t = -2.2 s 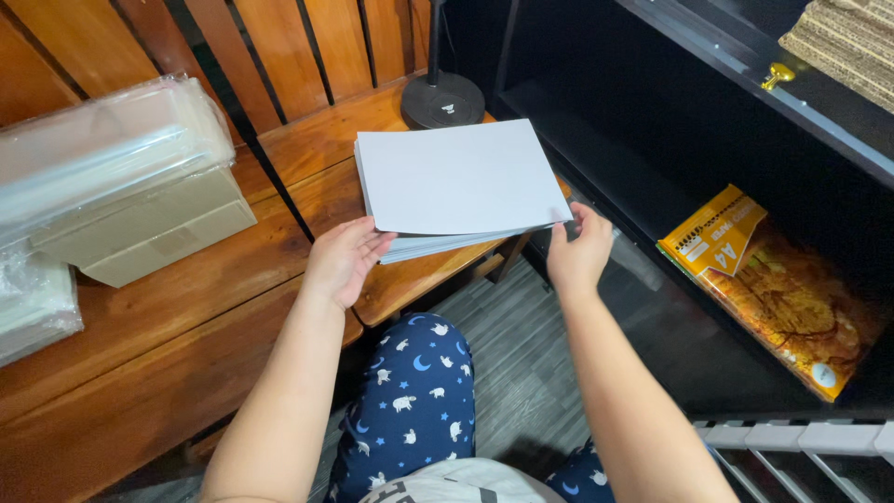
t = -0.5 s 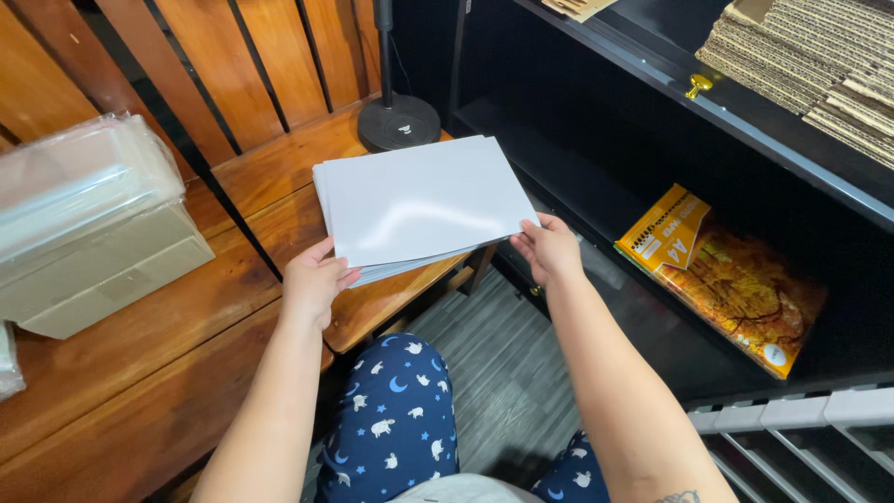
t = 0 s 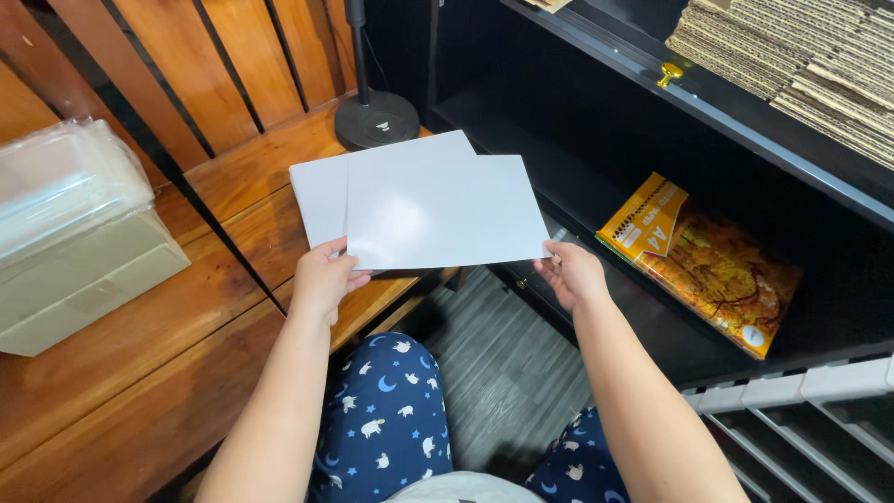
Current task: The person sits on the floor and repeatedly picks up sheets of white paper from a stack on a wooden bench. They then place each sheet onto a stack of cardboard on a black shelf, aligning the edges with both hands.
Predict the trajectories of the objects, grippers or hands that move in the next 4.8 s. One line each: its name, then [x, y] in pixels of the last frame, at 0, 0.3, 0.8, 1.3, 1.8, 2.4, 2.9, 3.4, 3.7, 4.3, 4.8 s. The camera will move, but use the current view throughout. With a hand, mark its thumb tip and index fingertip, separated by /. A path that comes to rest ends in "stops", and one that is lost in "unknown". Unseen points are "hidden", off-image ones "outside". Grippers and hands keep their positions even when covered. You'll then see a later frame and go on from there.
white glossy paper sheet: [443, 211] [443, 209] [445, 202] [510, 101] outside outside outside outside outside outside outside
left hand: [351, 260]/[344, 241] [354, 246]/[341, 230] [350, 234]/[346, 210] [325, 138]/[336, 86] outside outside outside outside outside outside outside
right hand: [543, 242]/[547, 242] [535, 239]/[539, 230] [541, 237]/[540, 219] [677, 160]/[670, 124] outside outside outside outside outside outside outside

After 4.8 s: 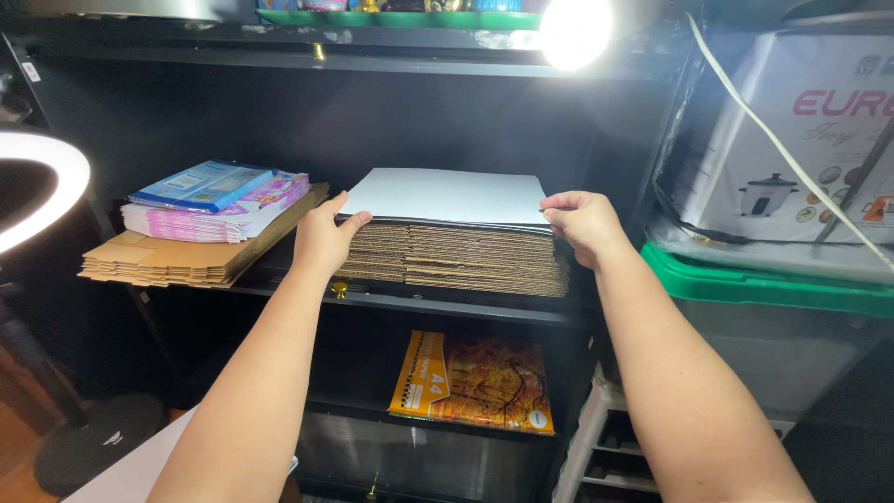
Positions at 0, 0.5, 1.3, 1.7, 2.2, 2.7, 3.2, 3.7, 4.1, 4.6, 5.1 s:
white glossy paper sheet: [137, 468] [137, 468] [137, 468] [137, 468] [137, 468] [137, 468] [137, 468] [137, 468] [137, 468] [137, 468] outside
left hand: [369, 211]/[343, 195] [370, 213]/[346, 198] [367, 212]/[348, 203] [368, 213]/[348, 202] [332, 356]/[317, 328] outside outside outside outside outside outside
right hand: [547, 215]/[544, 205] [548, 215]/[546, 206] [533, 216]/[526, 201] [517, 225]/[513, 218] [521, 235]/[520, 218] [439, 300]/[453, 264] outside/[239, 491] outside stops

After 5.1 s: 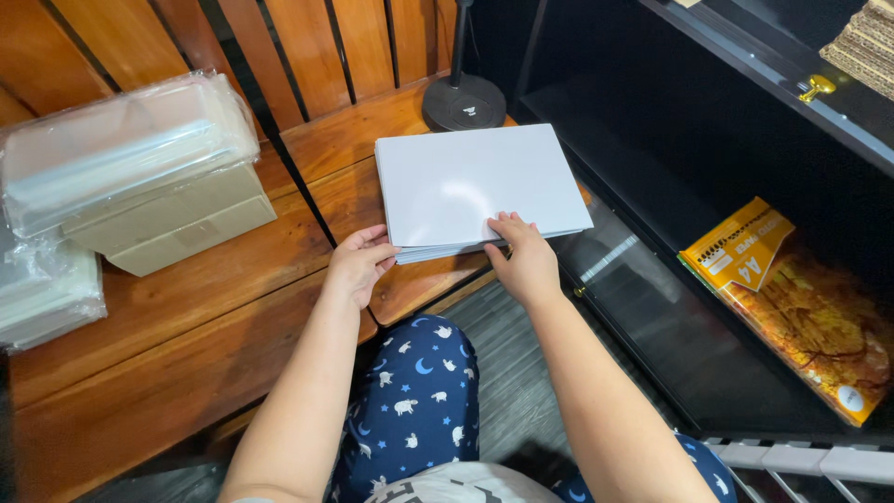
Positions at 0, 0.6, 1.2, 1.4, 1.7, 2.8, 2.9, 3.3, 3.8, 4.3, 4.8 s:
white glossy paper sheet: [481, 184] [485, 178] [485, 181] [483, 181] [480, 185] [520, 199] [521, 195] [516, 196] [556, 156] outside outside
left hand: [401, 250]/[384, 228] [413, 217]/[404, 193] [413, 218]/[393, 198] [409, 221]/[389, 200] [409, 224]/[388, 200] [442, 219]/[426, 195] [444, 213]/[427, 189] [423, 201]/[422, 176] [431, 151]/[432, 128] outside outside
right hand: [488, 249]/[491, 224] [485, 238]/[487, 238] [513, 226]/[509, 230] [564, 217]/[561, 222] [588, 205]/[593, 200] [609, 245]/[620, 233] [605, 243]/[614, 229] [611, 245]/[608, 230] [689, 212]/[679, 185] outside outside

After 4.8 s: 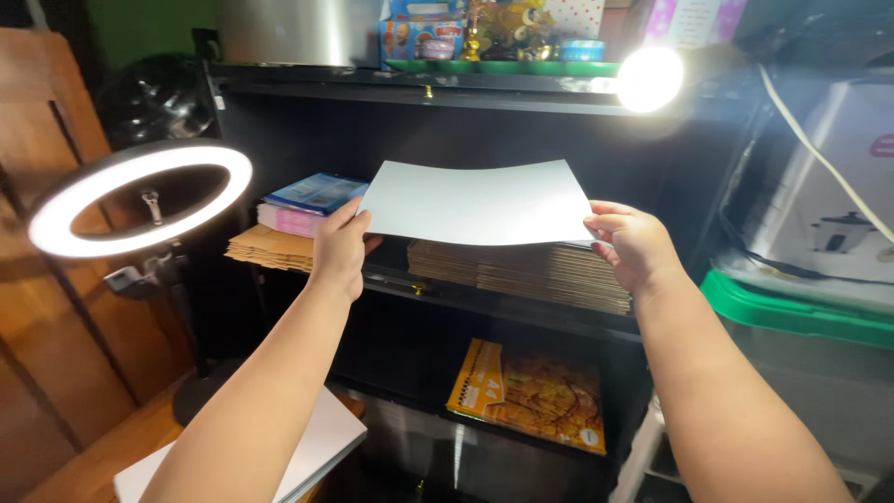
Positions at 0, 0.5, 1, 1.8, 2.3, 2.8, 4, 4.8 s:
white glossy paper sheet: [475, 203] [515, 197] [520, 199] [522, 210] [521, 210] [518, 212] [505, 215] [505, 215]
left hand: [367, 208]/[362, 196] [419, 194]/[418, 177] [431, 188]/[430, 173] [435, 197]/[435, 187] [432, 200]/[432, 191] [427, 208]/[427, 198] [387, 357]/[376, 331] outside
right hand: [582, 222]/[587, 205] [609, 218]/[614, 204] [613, 218]/[618, 208] [610, 229]/[616, 220] [608, 229]/[614, 220] [606, 238]/[615, 227] [551, 277]/[575, 234] [327, 456]/[320, 439]

